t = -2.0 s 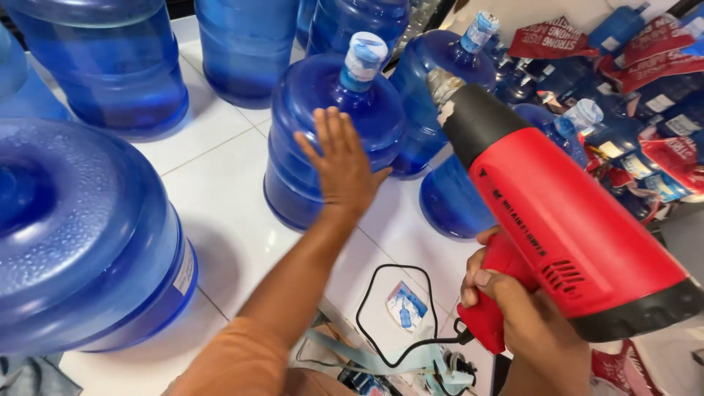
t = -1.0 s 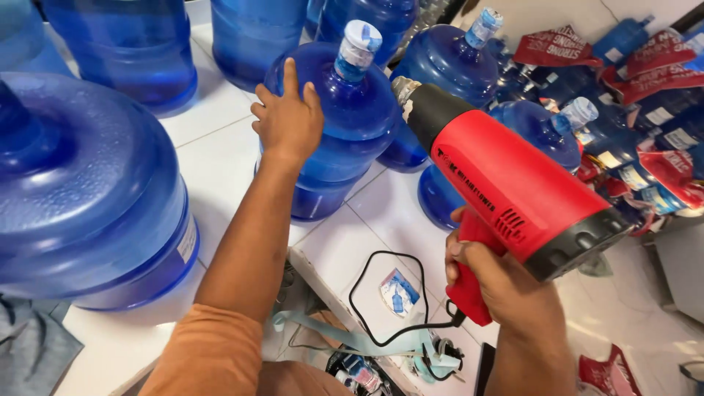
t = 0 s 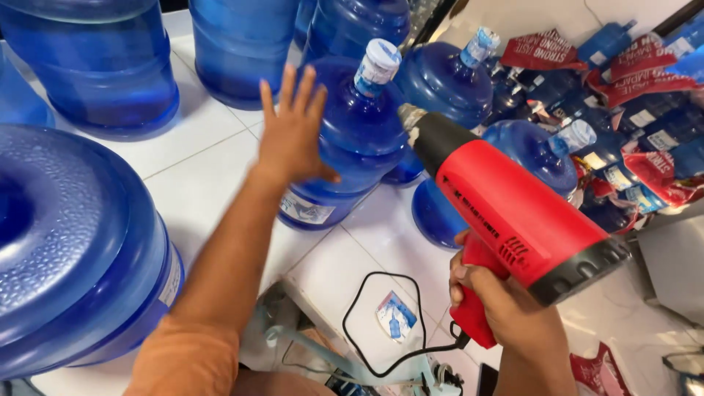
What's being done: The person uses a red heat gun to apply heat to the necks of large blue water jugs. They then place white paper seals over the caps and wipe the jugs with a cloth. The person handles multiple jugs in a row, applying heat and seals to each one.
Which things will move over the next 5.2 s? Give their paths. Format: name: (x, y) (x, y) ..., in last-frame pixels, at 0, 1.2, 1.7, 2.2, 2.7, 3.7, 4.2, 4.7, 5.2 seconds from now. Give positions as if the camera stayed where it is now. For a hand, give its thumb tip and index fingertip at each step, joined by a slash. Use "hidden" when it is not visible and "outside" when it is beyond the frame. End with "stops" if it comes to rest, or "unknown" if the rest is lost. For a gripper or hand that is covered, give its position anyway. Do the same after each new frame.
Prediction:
red heat gun: (508, 215) (488, 228) (495, 233) (526, 234) (524, 243) (511, 250) (584, 261) (560, 219) (541, 248)
large blue water jug with white label: (343, 141) (330, 152) (344, 147) (330, 160) (338, 156) (331, 164) (335, 163) (345, 142) (348, 151)
left hand: (340, 181)/(323, 86) (382, 197)/(354, 132) (337, 84)/(336, 63) (326, 143)/(312, 109) (391, 195)/(350, 130) (307, 129)/(284, 104) (394, 200)/(358, 181) (365, 188)/(374, 189) (346, 87)/(332, 62)
right hand: (463, 266)/(461, 241) (452, 280)/(447, 255) (455, 291)/(450, 261) (481, 295)/(474, 265) (484, 299)/(473, 268) (464, 308)/(460, 272) (502, 314)/(500, 282) (488, 271)/(496, 242) (475, 299)/(480, 270)

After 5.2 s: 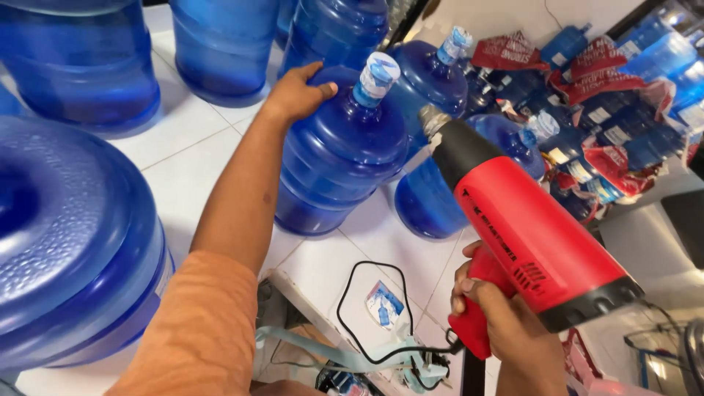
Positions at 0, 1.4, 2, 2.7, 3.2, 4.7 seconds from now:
red heat gun: (523, 229) (493, 243) (498, 244) (472, 245) (474, 245) (459, 255)
large blue water jug with white label: (339, 148) (349, 136) (329, 166) (332, 157) (328, 142) (317, 144)
left hand: (337, 87)/(321, 62) (347, 79)/(332, 55) (313, 136)/(296, 108) (381, 194)/(340, 161) (333, 126)/(322, 106) (319, 128)/(291, 109)
right hand: (467, 276)/(470, 251) (440, 288)/(443, 262) (458, 302)/(453, 275) (442, 299)/(439, 277) (436, 307)/(432, 278) (404, 301)/(405, 290)

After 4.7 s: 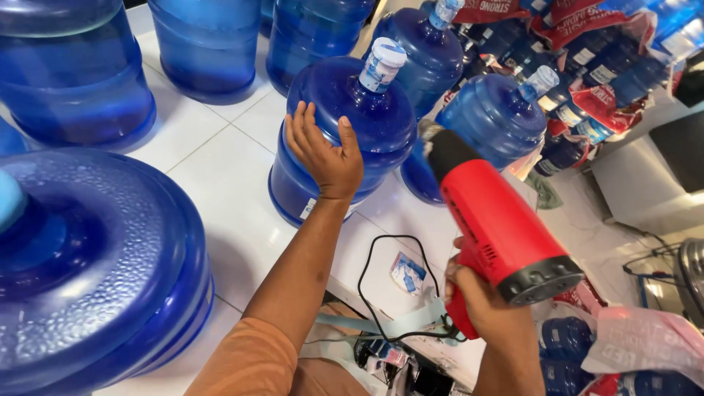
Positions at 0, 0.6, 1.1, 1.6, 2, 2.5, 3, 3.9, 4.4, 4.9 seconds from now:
red heat gun: (495, 220) (518, 237) (524, 220) (502, 214) (491, 227) (488, 216) (488, 240) stops
large blue water jug with white label: (341, 137) (341, 138) (360, 140) (394, 126) (379, 114) (350, 150) (332, 172) stops
left hand: (342, 122)/(312, 107) (353, 108)/(324, 78) (396, 102)/(373, 78) (402, 133)/(385, 114) (361, 107)/(356, 95) unknown
right hand: (450, 269)/(449, 258) (476, 276)/(477, 281) (489, 263)/(534, 247) (479, 246)/(497, 242) (473, 247)/(490, 248) (468, 248)/(493, 254) outside outside outside outside

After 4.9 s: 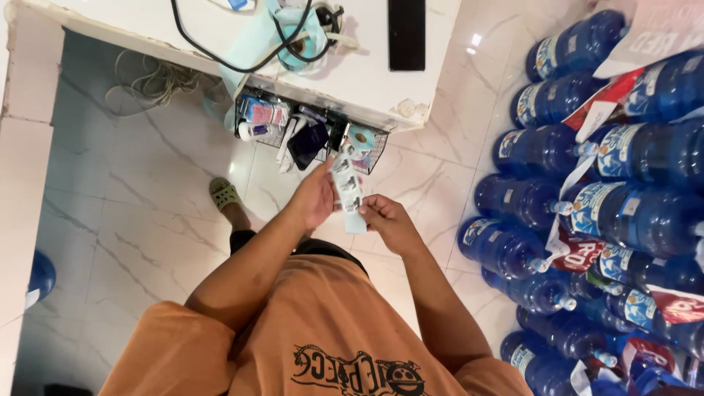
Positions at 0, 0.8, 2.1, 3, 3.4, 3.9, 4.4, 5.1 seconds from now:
strip of stickers on backing paper: (349, 189) (352, 196) (359, 186) (373, 186) hidden hidden hidden hidden
round white seal sticker: hidden hidden hidden (374, 216) outside hidden hidden hidden
left hand: (330, 164)/(345, 178) (351, 199)/(355, 201) (343, 198)/(351, 194) (285, 219)/(292, 212) (111, 118)/(147, 88) outside outside unknown
right hand: (358, 214)/(357, 212) (356, 211)/(355, 193) (392, 198)/(394, 189) (372, 208)/(394, 182) outside unknown

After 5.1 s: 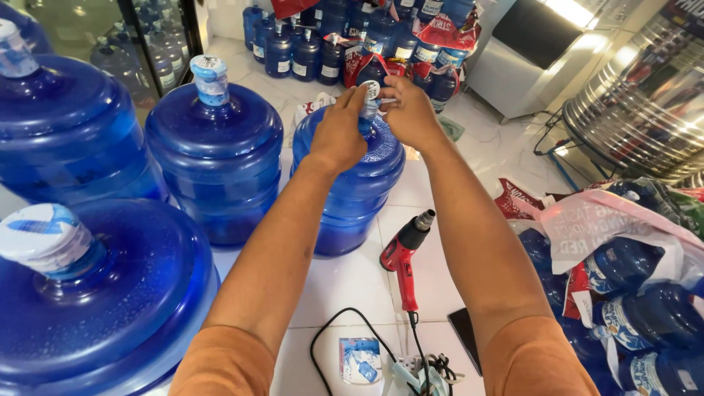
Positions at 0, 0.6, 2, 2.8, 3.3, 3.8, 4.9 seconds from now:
left hand: (350, 138)/(362, 86) (349, 147)/(353, 98) unknown
right hand: (389, 113)/(384, 79) (398, 83)/(407, 65) outside outside outside outside outside

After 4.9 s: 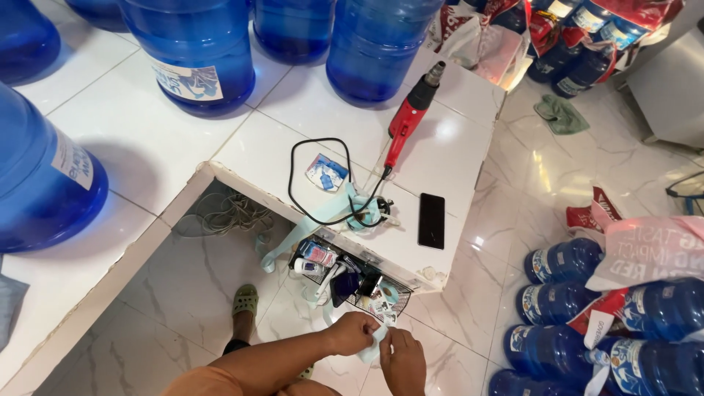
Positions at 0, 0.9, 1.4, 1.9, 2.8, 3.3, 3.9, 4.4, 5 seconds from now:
large blue water jug: (374, 46) (374, 46) (374, 46) (374, 46) (374, 46) (374, 46) (381, 14) (399, 12) (396, 12)
large blue water jug: (293, 27) (293, 27) (293, 27) (293, 27) (293, 27) (293, 27) (293, 27) outside outside
strip of stickers on backing paper: (376, 333) (347, 291) hidden hidden hidden hidden hidden hidden hidden
round white seal sticker: hidden (373, 225) outside outside outside stops
left hand: (369, 340)/(376, 340) (283, 306)/(297, 297) outside outside outside outside outside outside outside
right hand: (386, 336)/(387, 328) (370, 244)/(373, 220) outside outside outside outside outside outside (349, 14)/outside

